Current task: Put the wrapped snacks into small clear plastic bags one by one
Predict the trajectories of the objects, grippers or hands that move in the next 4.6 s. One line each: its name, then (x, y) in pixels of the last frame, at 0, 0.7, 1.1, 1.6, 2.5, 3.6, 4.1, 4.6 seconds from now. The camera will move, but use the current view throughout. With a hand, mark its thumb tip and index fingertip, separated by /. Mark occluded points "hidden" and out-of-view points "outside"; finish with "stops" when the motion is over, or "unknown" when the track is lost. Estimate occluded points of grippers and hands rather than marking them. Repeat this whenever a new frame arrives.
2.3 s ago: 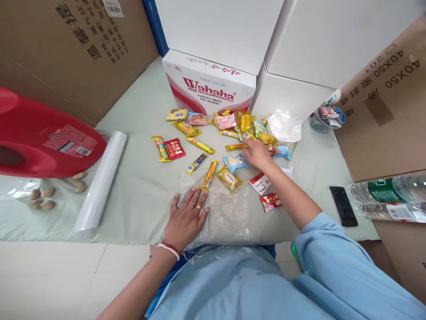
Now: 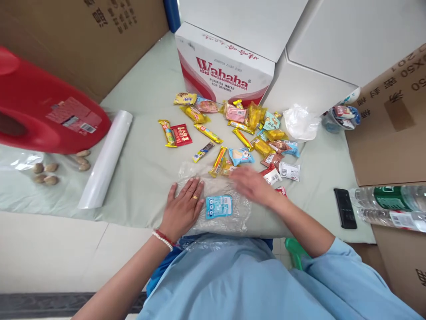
small blue snack sachet: (262, 135) (264, 126) (231, 185) (216, 205) (211, 205) stops
small blue snack sachet: (201, 100) (201, 100) (201, 100) (201, 100) (203, 107) (220, 201) (213, 203) (215, 202)
left hand: (203, 199)/(206, 181) (204, 199)/(207, 181) (203, 198)/(207, 182) (201, 199)/(206, 183) (200, 198)/(205, 181) (200, 199)/(205, 181) (199, 198)/(204, 183) (186, 204)/(194, 191)
right hand: (236, 184)/(229, 178) (266, 128)/(264, 126) (241, 180)/(244, 180) (227, 199)/(230, 196) (208, 117)/(209, 106) (220, 193)/(216, 193) (218, 217)/(208, 197) (225, 218)/(218, 201)

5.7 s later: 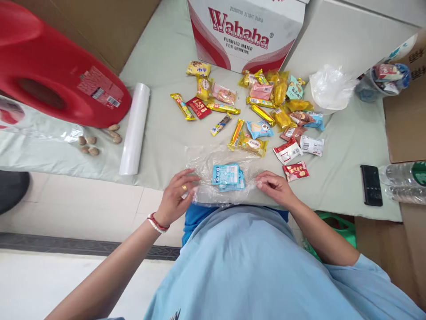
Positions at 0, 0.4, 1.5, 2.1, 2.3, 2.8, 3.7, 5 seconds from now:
small blue snack sachet: (232, 181) (232, 181) (227, 175) (227, 176) (232, 171) (231, 173) (241, 173) hidden
small blue snack sachet: (228, 177) (228, 177) (226, 173) (226, 176) (231, 170) (230, 172) (241, 172) hidden
small blue snack sachet: (227, 174) (227, 174) (225, 172) (226, 176) (231, 169) (230, 171) (241, 171) hidden
clear plastic bag: (226, 178) (225, 174) (227, 176) (230, 177) (234, 173) (236, 175) (241, 173) hidden
left hand: (197, 189)/(201, 191) (183, 169)/(182, 168) (220, 190)/(227, 188) (219, 179)/(215, 177) (228, 178)/(232, 173) (236, 184)/(237, 175) (240, 186)/(248, 181) unknown
right hand: (258, 185)/(257, 187) (261, 168)/(266, 174) (233, 186)/(227, 186) (233, 190)/(223, 192) (242, 193)/(229, 197) (253, 183)/(253, 182) (248, 171)/(243, 175) unknown

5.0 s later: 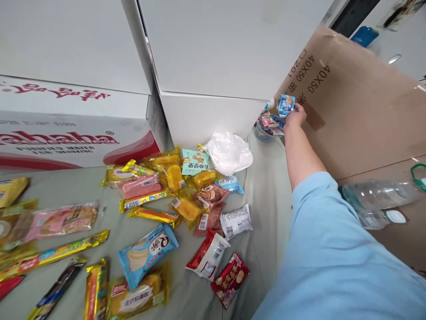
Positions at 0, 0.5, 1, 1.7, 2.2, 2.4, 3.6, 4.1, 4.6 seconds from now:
clear plastic bag: hidden hidden (234, 158) outside outside outside outside outside outside

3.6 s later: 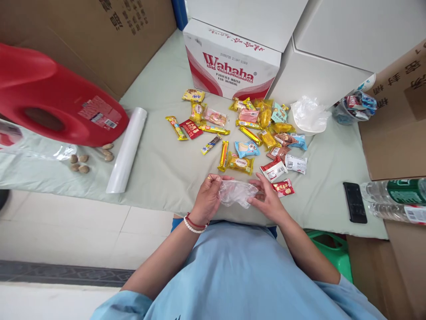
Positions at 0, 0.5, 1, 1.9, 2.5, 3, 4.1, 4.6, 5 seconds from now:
clear plastic bag: (236, 193) (231, 194) (235, 195) (235, 187) (229, 200) (223, 201) (228, 198) stops
left hand: (223, 177)/(219, 182) (218, 179)/(215, 183) (208, 211)/(211, 208) (239, 194)/(234, 195) (198, 187)/(192, 189) (170, 195)/(161, 196) (215, 201)/(221, 185) (195, 190)/(204, 183) (211, 194)/(214, 178)
right hand: (250, 195)/(253, 176) (246, 195)/(237, 193) (265, 189)/(263, 184) (242, 185)/(244, 187) (262, 197)/(259, 187) (250, 194)/(247, 195) (241, 199)/(238, 188) (255, 177)/(257, 181) (275, 169)/(273, 170)

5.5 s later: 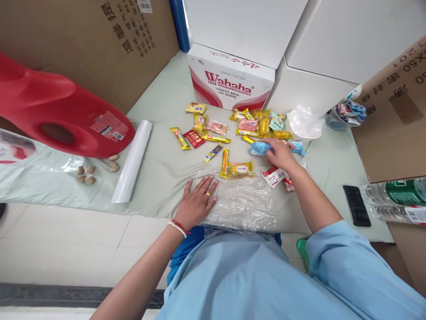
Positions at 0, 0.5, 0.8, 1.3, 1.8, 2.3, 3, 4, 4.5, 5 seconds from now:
light blue cake packet: (260, 148) (229, 194) (234, 194) (236, 195) (236, 195) (236, 195) (236, 195) (236, 195) (245, 196) (245, 199)
red snack packet: (194, 139) (194, 139) (194, 139) (193, 139) (220, 149) (235, 196) (239, 192) (239, 192) (246, 191) (243, 199)
left hand: (215, 198)/(219, 182) (216, 198)/(219, 182) (212, 194)/(216, 179) (214, 196)/(217, 178) (214, 195)/(218, 178) (214, 196)/(217, 179) (200, 214)/(212, 205) (197, 184)/(193, 184) (245, 208)/(248, 197) (238, 195)/(244, 193)
right hand: (266, 151)/(260, 142) (235, 197)/(229, 186) (241, 201)/(230, 192) (201, 145)/(201, 140) (222, 153)/(216, 150) (239, 209)/(231, 194) (265, 208)/(260, 209) (268, 188)/(270, 192) (238, 167)/(238, 154) (237, 166)/(235, 168)

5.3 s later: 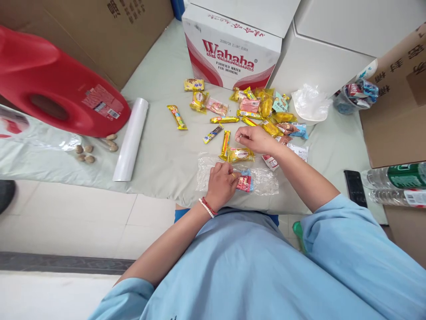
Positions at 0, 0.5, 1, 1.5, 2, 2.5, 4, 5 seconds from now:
clear plastic bag: (241, 178) (239, 176) (240, 175) (233, 178) (224, 177) (230, 179) (250, 187) (243, 181)
light blue cake packet: (246, 181) (245, 181) (245, 180) (241, 180) (233, 177) (233, 176) (244, 182) (242, 176)
red snack packet: (244, 182) (243, 182) (243, 182) (241, 184) (229, 184) (229, 185) hidden (234, 181)
left hand: (238, 176)/(240, 177) (239, 175)/(239, 178) (239, 176)/(239, 180) (232, 175)/(230, 180) (201, 171)/(202, 169) (222, 172)/(220, 177) (244, 189)/(249, 182) (248, 193)/(251, 187)
right hand: (238, 139)/(237, 143) (238, 154)/(238, 156) (237, 155)/(238, 157) (241, 178)/(240, 180) (237, 192)/(232, 193) (237, 192)/(229, 191) (266, 187)/(259, 186) (256, 188)/(253, 189)

